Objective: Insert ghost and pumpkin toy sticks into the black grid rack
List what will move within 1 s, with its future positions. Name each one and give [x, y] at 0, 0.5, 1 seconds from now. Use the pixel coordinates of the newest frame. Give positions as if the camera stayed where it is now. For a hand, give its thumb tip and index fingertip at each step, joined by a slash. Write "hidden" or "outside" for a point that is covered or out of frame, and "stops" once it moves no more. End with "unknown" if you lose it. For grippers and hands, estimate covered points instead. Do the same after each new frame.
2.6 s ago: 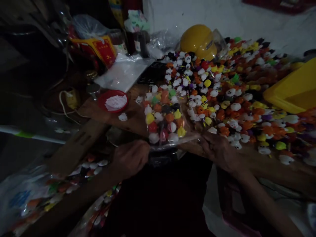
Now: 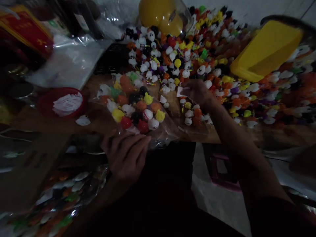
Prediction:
clear bag of toy sticks: [134, 111] [133, 108] [125, 104]
white paper label: [182, 92] [157, 123] [137, 107]
left hand: [144, 144]/[149, 139] [161, 141]/[165, 136] [152, 148]/[158, 137]
right hand: [181, 96]/[182, 93] [159, 123]/[155, 126] [149, 133]/[141, 119]

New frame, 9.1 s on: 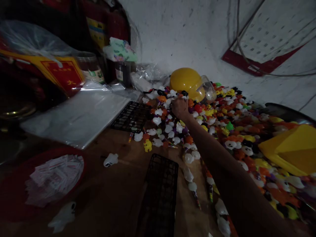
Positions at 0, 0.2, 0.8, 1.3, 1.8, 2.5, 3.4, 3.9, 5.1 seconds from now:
black grid rack: [159, 196] [162, 199] [162, 209] [159, 203] [161, 205] [160, 205] [167, 206] [163, 209] [170, 215]
orange pumpkin toy stick: hidden [170, 105] [186, 201] [165, 165] [161, 165] [157, 165] [155, 162] [157, 161] [158, 173]
white figure toy stick: hidden hidden hidden hidden hidden hidden [183, 178] [173, 162] [169, 174]
left hand: [146, 212]/[144, 191] [152, 214]/[154, 196] [147, 194]/[150, 177] [149, 175]/[149, 163] [146, 169]/[151, 164] [144, 169]/[151, 166] [149, 170]/[148, 170] [149, 170]/[151, 167] [129, 131]/[129, 130]
right hand: [171, 106]/[170, 107] [173, 119]/[174, 122] [171, 203]/[165, 194] [151, 169]/[149, 168] [150, 169]/[149, 165] [150, 169]/[149, 167] [182, 185]/[182, 181] [161, 168]/[161, 162] [153, 135]/[148, 135]

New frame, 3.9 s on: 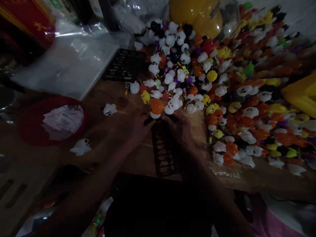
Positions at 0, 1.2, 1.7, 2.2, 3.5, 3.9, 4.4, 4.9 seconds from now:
black grid rack: [167, 148] [172, 150] [172, 150] [172, 150] [172, 150] [172, 150] [172, 156] [168, 141]
black grid rack: [124, 66] [124, 66] [124, 66] [134, 74] stops
orange pumpkin toy stick: [157, 107] [157, 117] stops
white figure toy stick: [173, 105] [169, 117] stops
yellow toy stick with orange collar: [145, 96] [145, 96] hidden hidden [190, 111] [187, 112] [179, 114] [188, 122]
white reindeer toy stick: hidden hidden [133, 86] [140, 96] [154, 144] [156, 140] [177, 166] [222, 179]
left hand: [153, 120]/[154, 118] [126, 83]/[127, 83] [128, 87]/[124, 86] [133, 105]/[132, 105] [156, 156]/[158, 153] [161, 154]/[162, 151] [164, 160]/[164, 151] [175, 163]/[176, 153]
right hand: [162, 116]/[163, 112] [152, 84]/[147, 85] unknown

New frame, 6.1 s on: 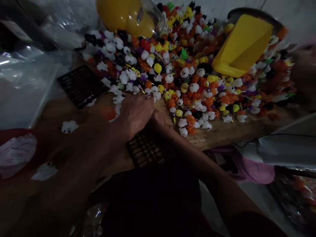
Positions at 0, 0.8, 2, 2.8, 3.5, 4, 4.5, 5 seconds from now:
black grid rack: [146, 146] [146, 146] [146, 146] [146, 146] [146, 146] [140, 146] [141, 145] [148, 138]
white reindeer toy stick: hidden hidden hidden hidden [56, 158] [43, 157] [32, 160] [60, 158]
left hand: [151, 108]/[152, 102] [139, 130]/[141, 123] [119, 76]/[126, 77] [92, 17]/[90, 18] [100, 146]/[97, 148] [92, 146]/[93, 147] [92, 145]/[93, 148] [100, 146]/[96, 144]
right hand: [143, 113]/[142, 116] [177, 113]/[176, 109] [144, 80]/[145, 81] unknown

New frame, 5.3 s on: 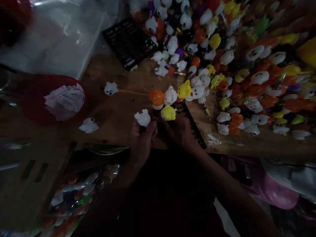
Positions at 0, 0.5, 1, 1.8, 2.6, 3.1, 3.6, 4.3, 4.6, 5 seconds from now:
black grid rack: [187, 126] [188, 126] [187, 127] [185, 130] [180, 130] [174, 131] [172, 132] [170, 133] [172, 135] [173, 134]
yellow toy stick with purple collar: [168, 113] [166, 113] [159, 118] stops
white reindeer toy stick: [143, 118] [143, 136] [190, 135] [193, 107] [175, 115] stops
orange pumpkin toy stick: hidden [200, 95] [200, 95] [200, 95] [200, 95] [202, 94] [203, 111] [192, 110] [184, 110] [185, 110]
left hand: [157, 120]/[150, 117] [153, 132]/[146, 124] [165, 146]/[152, 127] [166, 122]/[165, 118] [162, 125]/[157, 123] [160, 124]/[154, 125] unknown
right hand: [159, 118]/[160, 121] [165, 126]/[163, 120] [172, 145]/[171, 147] [175, 116]/[173, 119] [205, 118]/[199, 115] [206, 113]/[200, 110] [190, 120]/[186, 122] [178, 116]/[174, 115] [177, 117]/[172, 117] [181, 122]/[174, 119]

